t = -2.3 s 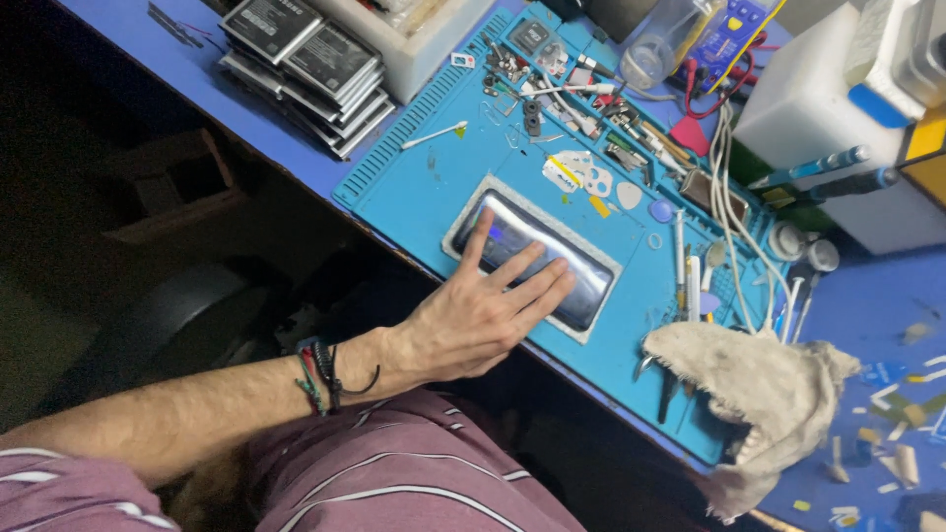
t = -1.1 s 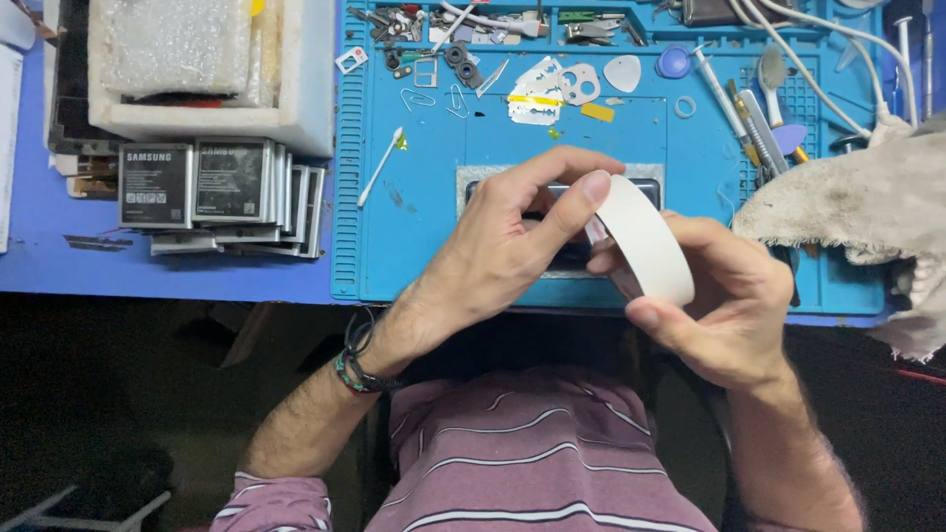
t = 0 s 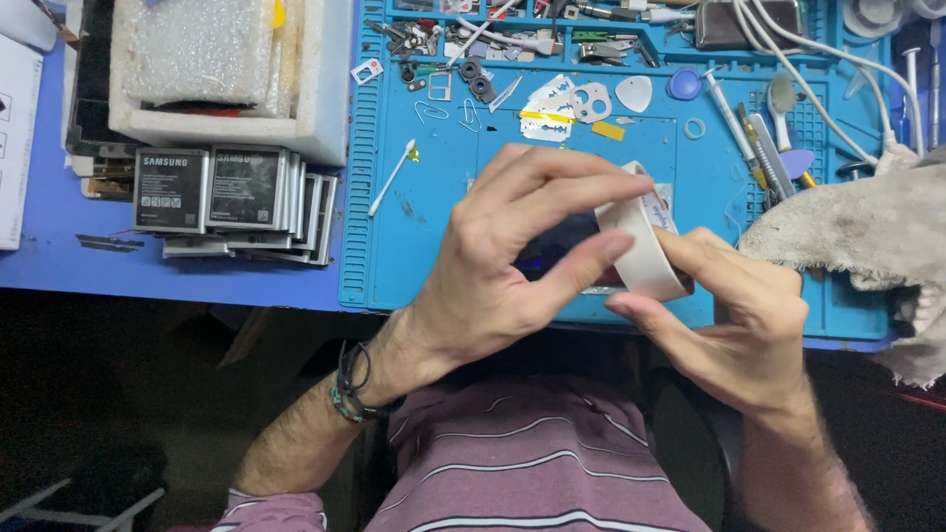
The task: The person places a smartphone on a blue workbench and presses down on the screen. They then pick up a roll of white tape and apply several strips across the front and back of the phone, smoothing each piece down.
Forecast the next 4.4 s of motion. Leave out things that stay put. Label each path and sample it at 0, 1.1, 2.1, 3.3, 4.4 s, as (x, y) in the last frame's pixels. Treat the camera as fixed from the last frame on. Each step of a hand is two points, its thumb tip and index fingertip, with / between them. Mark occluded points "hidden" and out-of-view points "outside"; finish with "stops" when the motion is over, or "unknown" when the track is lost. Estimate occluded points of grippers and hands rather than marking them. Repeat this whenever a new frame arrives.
black smartphone: (571, 245) (578, 240) (602, 341) (613, 210) (597, 228)
roll of white tape: (645, 236) (778, 238) (787, 255) (725, 231) (699, 308)
left hand: (624, 239)/(641, 187) (597, 265)/(576, 186) (640, 338)/(610, 379) (516, 82)/(560, 29) (593, 236)/(604, 184)
right hand: (610, 302)/(638, 242) (760, 224)/(747, 223) (738, 233)/(741, 229) (658, 227)/(711, 180) (724, 317)/(673, 349)

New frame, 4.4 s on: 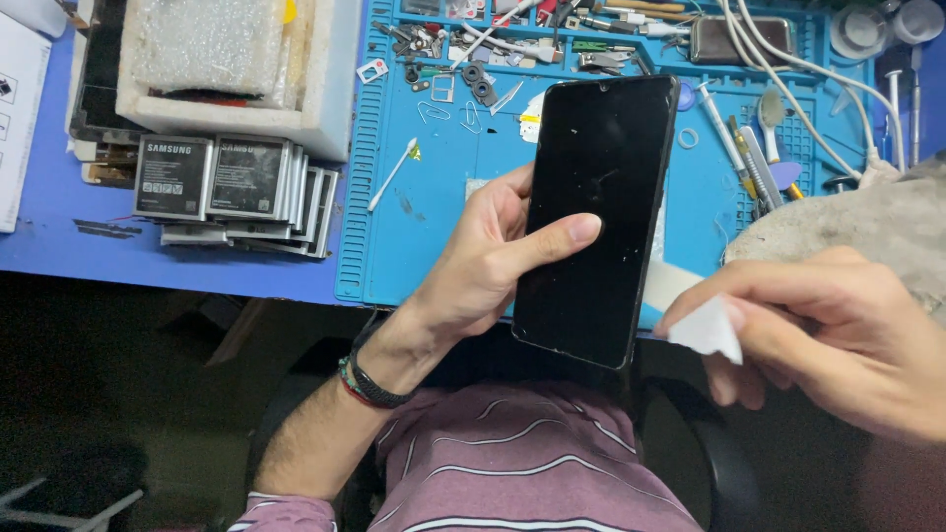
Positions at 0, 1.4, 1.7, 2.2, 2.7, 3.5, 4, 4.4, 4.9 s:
black smartphone: (594, 223) (628, 200) (629, 235) (640, 263) (621, 229) (609, 254) (579, 256) (585, 235) (577, 273)
roll of white tape: (692, 300) hidden (755, 286) (765, 301) (699, 272) (734, 273) (726, 250) (729, 245) (713, 287)
left hand: (590, 227)/(603, 180) (626, 242)/(592, 200) (637, 259)/(619, 188) (628, 268)/(636, 166) (606, 234)/(589, 203) (621, 303)/(650, 226) (587, 293)/(629, 230) (618, 261)/(638, 228) (573, 284)/(628, 173)
right hand: (716, 308)/(666, 342) (663, 248)/(681, 281) (702, 278)/(692, 321) (718, 298)/(719, 341) (661, 246)/(654, 290) (686, 289)/(664, 304) (662, 260)/(673, 280) (657, 245)/(684, 265) (659, 281)/(647, 304)

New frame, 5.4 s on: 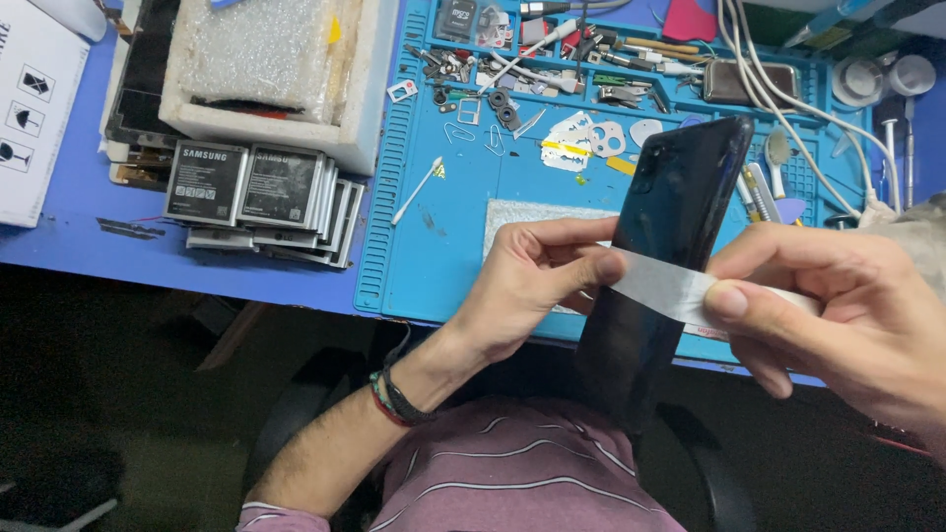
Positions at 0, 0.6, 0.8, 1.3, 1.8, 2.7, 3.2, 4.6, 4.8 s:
black smartphone: (656, 273) (647, 278) (629, 277) (600, 276) (586, 264) (569, 249) (582, 242) (560, 214) (573, 219)
roll of white tape: (761, 309) (714, 299) (700, 296) (683, 299) (715, 253) (693, 253) (709, 257) (685, 246) (684, 244)
left hand: (617, 266)/(626, 224) (669, 319)/(677, 237) (651, 300)/(645, 189) (614, 313)/(610, 184) (583, 292)/(633, 202) (599, 283)/(625, 207) (580, 256)/(621, 243) (611, 204)/(602, 181) (629, 224)/(612, 187)
right hand: (713, 301)/(706, 315) (690, 311)/(658, 318) (652, 299)/(646, 324) (639, 306)/(607, 325) (658, 274)/(656, 289) (635, 252)/(641, 284) (654, 249)/(650, 279) (618, 227)/(675, 182) (629, 238)/(660, 183)

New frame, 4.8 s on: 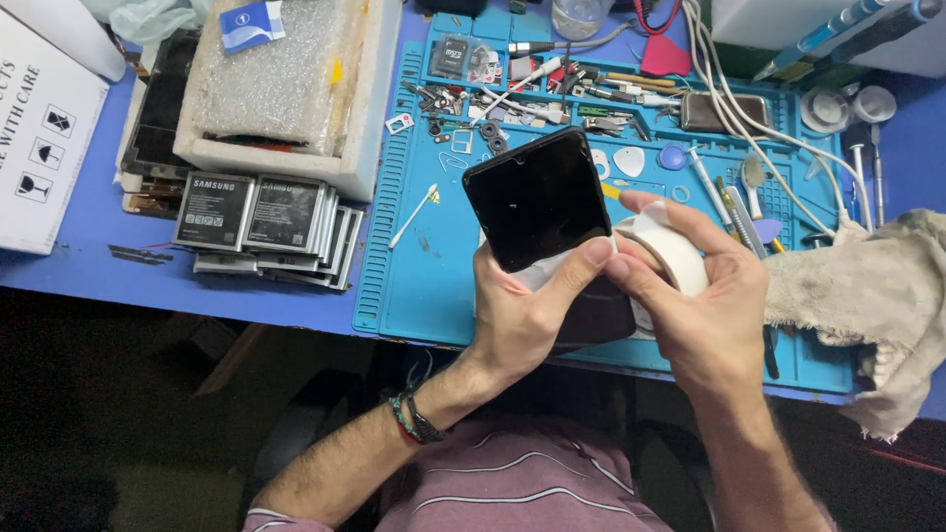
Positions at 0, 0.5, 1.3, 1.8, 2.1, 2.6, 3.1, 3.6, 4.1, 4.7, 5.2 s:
black smartphone: (553, 241) (601, 215) (564, 215) (574, 202) (584, 179) (603, 191) (605, 190) (603, 187) (601, 204) (604, 224) (643, 222)
roll of white tape: (659, 263) (698, 235) (657, 260) (766, 223) (700, 302) (691, 301) (695, 301) (695, 273) (720, 292) (695, 332) hidden
left hand: (603, 245)/(589, 211) (577, 224)/(508, 138) (605, 250)/(599, 246) (586, 216)/(522, 109) (607, 208)/(585, 141) (631, 231)/(612, 163) (644, 282)/(606, 146) (623, 266)/(587, 152) (602, 305)/(592, 179) (612, 347)/(623, 226) (615, 348)/(629, 191)
right hand: (608, 258)/(635, 206) (650, 221)/(698, 167) (605, 293)/(633, 192) (732, 198)/(733, 223) (661, 273)/(655, 316) (631, 285)/(663, 326) (634, 280)/(658, 321) (649, 273)/(669, 288) (663, 308)/(679, 340) (648, 339)/(649, 367) (644, 347)/(657, 370)

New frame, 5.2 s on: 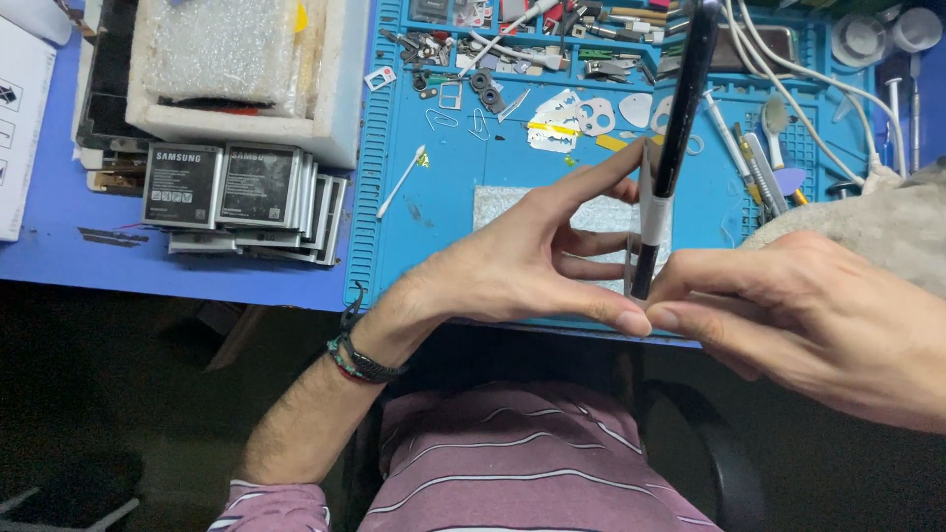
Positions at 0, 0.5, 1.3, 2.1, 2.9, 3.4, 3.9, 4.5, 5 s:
black smartphone: (665, 177) (645, 189) (568, 189) (582, 162) (629, 187) (641, 184) (621, 185) (590, 187) (566, 161)
roll of white tape: hidden hidden (750, 248) (755, 224) (729, 282) (706, 266) (725, 271) (760, 237) (726, 262)
left hand: (633, 321)/(648, 142) (648, 335)/(673, 164) (606, 352)/(631, 184) (673, 272)/(684, 193) (649, 333)/(592, 127) (643, 334)/(634, 115) (645, 333)/(651, 186) (635, 343)/(672, 223) (651, 301)/(654, 269)
right hand: (663, 317)/(676, 340) (681, 334)/(648, 331) (683, 260)/(701, 266) (688, 244)/(706, 256) (680, 301)/(679, 312) (679, 324)/(659, 319) (692, 337)/(664, 306) (691, 252)/(705, 264) (667, 284)/(676, 302)

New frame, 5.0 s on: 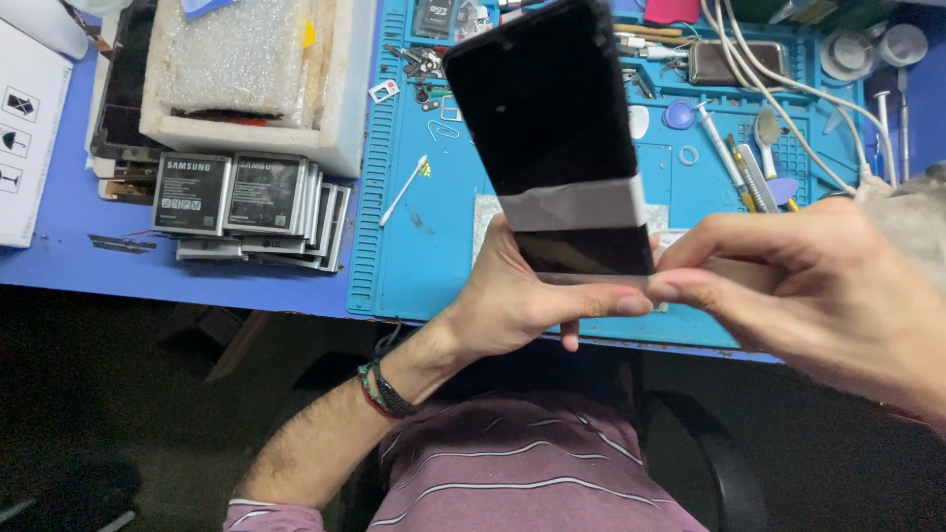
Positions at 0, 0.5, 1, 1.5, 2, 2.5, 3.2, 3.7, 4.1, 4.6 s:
black smartphone: (562, 170) (492, 196) (483, 141) (506, 180) (567, 183) (556, 213) (570, 225) (610, 222) (585, 274) (579, 274)
roll of white tape: (717, 266) (646, 248) (763, 239) (668, 262) (673, 253) (647, 258) (769, 214) (719, 172) (711, 223) (731, 215)
left hand: (645, 303)/(647, 274) (602, 286)/(586, 273) (576, 194)/(570, 196) (613, 238)/(611, 259) (585, 210)/(539, 113) (605, 239)/(605, 233) (604, 245)/(606, 159) (637, 246)/(595, 125) (586, 162)/(620, 160) (585, 162)/(614, 164)
right hand: (660, 288)/(670, 305) (612, 274)/(613, 277) (679, 242)/(761, 206) (617, 255)/(641, 203) (614, 277)/(641, 192) (577, 315)/(588, 202) (686, 224)/(705, 229) (656, 184)/(717, 120) (690, 211)/(709, 135) (746, 226)/(712, 117)

